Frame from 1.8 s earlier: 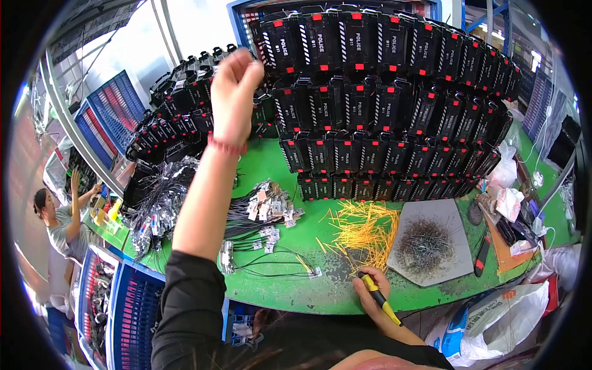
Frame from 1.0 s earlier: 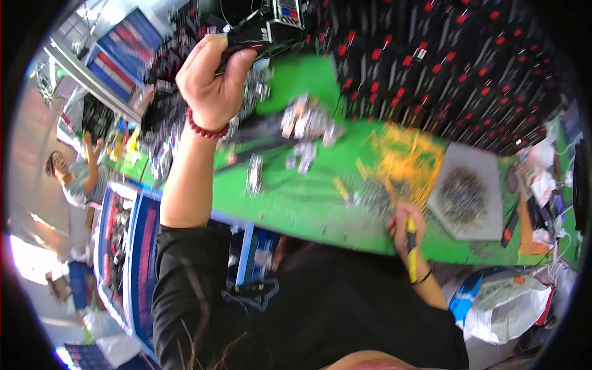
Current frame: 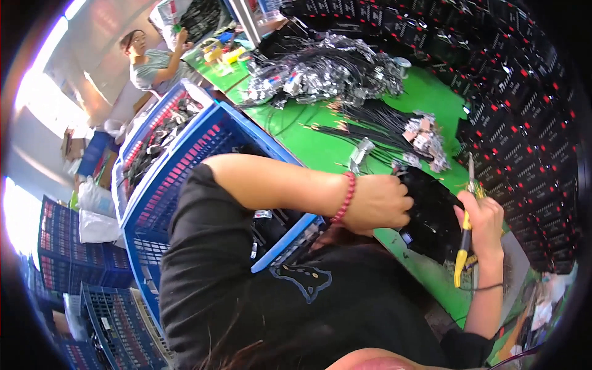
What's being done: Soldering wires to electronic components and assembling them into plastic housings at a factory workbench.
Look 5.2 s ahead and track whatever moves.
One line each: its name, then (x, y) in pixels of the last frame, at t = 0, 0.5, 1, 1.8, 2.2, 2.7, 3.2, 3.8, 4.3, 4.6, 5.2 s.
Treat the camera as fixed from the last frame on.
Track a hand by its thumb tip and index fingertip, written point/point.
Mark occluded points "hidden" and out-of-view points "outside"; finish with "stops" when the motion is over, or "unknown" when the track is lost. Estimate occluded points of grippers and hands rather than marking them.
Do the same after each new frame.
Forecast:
yellow and black soldering iron: (466, 227) (477, 210) (473, 194) (447, 248) (431, 256) (456, 263) (455, 266) (454, 267) (453, 279) (453, 280) (452, 265)
black plastic toy police car shell: (430, 213) (443, 197) (438, 178) (448, 190) stops
small circuit board with wires: (432, 223) (432, 223) (432, 223) (432, 223) (424, 235) (433, 240) stops
left hand: (370, 233)/(393, 219) (435, 195)/(434, 190) (445, 207)/(454, 195) (430, 225)/(435, 221) (436, 215)/(439, 212) (432, 237)/(433, 234) (431, 233)/(433, 231) unknown
right hand: (461, 209)/(464, 200) (472, 192)/(474, 181) (470, 176)/(473, 170) (438, 229)/(452, 219) (421, 245)/(430, 234) (441, 242)/(456, 233) (445, 243)/(456, 236) (444, 246)/(455, 239) (454, 258)/(459, 252) (455, 254)/(460, 248) (445, 244)/(453, 239)

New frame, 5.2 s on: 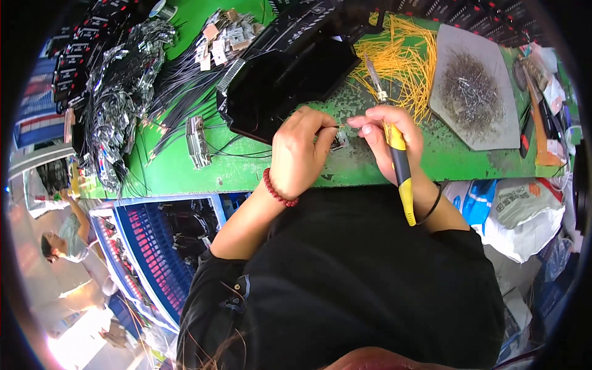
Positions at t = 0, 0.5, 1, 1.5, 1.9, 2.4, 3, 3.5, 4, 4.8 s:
yellow and black soldering iron: (396, 145) (393, 150) (391, 150) (394, 146) (386, 150) (394, 145) (387, 144) (381, 141) stops
right hand: (363, 126)/(366, 113) (359, 129)/(363, 115) (357, 128)/(360, 117) (364, 126)/(365, 112) (354, 128)/(357, 118) (358, 128)/(362, 115) (353, 129)/(357, 114) (344, 132)/(353, 109) (342, 136)/(349, 112) (342, 136)/(348, 114)

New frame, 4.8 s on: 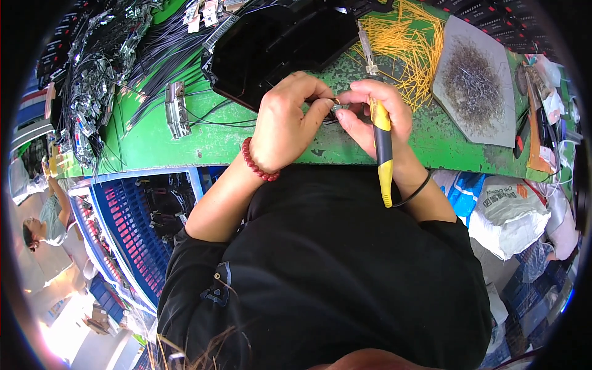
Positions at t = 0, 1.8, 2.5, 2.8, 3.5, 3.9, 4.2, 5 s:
yellow and black soldering iron: (380, 120) (379, 120) (376, 118) (377, 122) (382, 114) (376, 110) (387, 110) (371, 120)
right hand: (340, 110)/(351, 86) (343, 106)/(351, 85) (342, 102)/(348, 83) (348, 102)/(355, 84) (344, 103)/(357, 81) (342, 100)/(348, 77) (352, 97)/(361, 76) (350, 114)/(348, 91)

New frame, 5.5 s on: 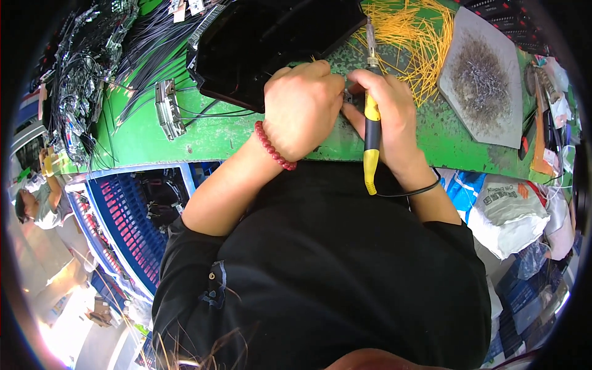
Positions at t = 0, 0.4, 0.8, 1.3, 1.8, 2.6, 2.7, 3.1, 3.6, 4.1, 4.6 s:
yellow and black soldering iron: (372, 113) (484, 137) (516, 166) (513, 164) (505, 163) (434, 139) (432, 137) (427, 138) (429, 137) (431, 137) (426, 133)
right hand: (350, 102)/(351, 77) (492, 138)/(473, 81) (509, 137)/(512, 136) (509, 135)/(509, 137) (498, 134)/(498, 135) (407, 120)/(414, 116) (401, 118)/(409, 114) (396, 121)/(405, 116) (401, 121)/(408, 115) (402, 120)/(409, 114) (397, 115)/(404, 111)

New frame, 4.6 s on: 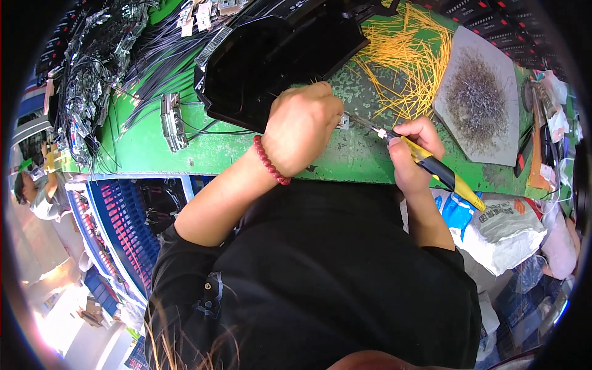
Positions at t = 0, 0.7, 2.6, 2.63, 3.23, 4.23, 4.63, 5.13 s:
yellow and black soldering iron: (419, 155) (425, 159) (394, 154) (393, 157) (400, 146) (406, 159) (426, 155) (418, 154)
right hand: (391, 138)/(398, 134) (397, 141)/(404, 135) (368, 133)/(370, 113) (365, 132)/(365, 112) (372, 118)/(373, 103) (377, 140)/(386, 120) (400, 139)/(405, 129) (390, 142)/(398, 137)

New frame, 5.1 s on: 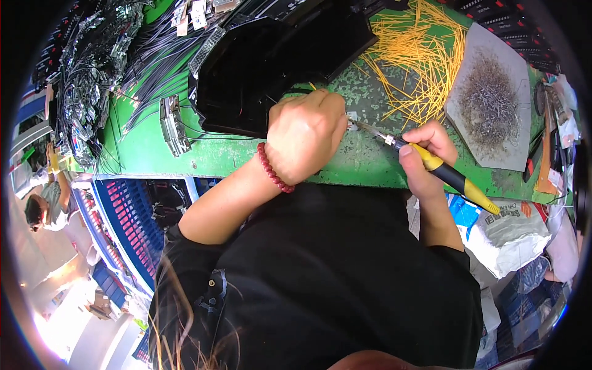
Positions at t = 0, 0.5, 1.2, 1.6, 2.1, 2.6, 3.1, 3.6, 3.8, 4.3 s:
yellow and black soldering iron: (428, 161) (438, 170) (387, 142) (376, 144) (379, 158) (395, 156) (432, 168) (430, 163) (440, 171) (432, 165)
right hand: (399, 147)/(408, 142) (413, 151)/(422, 143) (366, 133)/(365, 109) (357, 135)/(353, 110) (359, 137)/(352, 126) (367, 132)/(369, 115) (413, 154)/(408, 135) (403, 148)/(407, 141) (420, 155)/(421, 142) (409, 140)/(409, 115)

